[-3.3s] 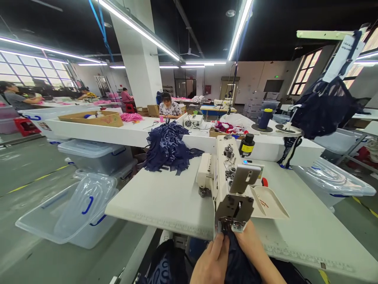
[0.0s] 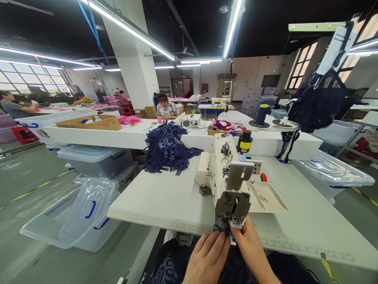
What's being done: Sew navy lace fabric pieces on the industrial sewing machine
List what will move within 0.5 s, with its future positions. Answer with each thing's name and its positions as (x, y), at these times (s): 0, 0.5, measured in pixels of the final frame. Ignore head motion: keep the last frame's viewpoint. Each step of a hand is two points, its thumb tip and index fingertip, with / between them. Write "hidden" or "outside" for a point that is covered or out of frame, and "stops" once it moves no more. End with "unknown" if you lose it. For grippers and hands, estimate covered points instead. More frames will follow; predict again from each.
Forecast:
left hand: (222, 237)/(218, 220) (224, 251)/(228, 233)
right hand: (230, 220)/(232, 210) (229, 214)/(229, 198)

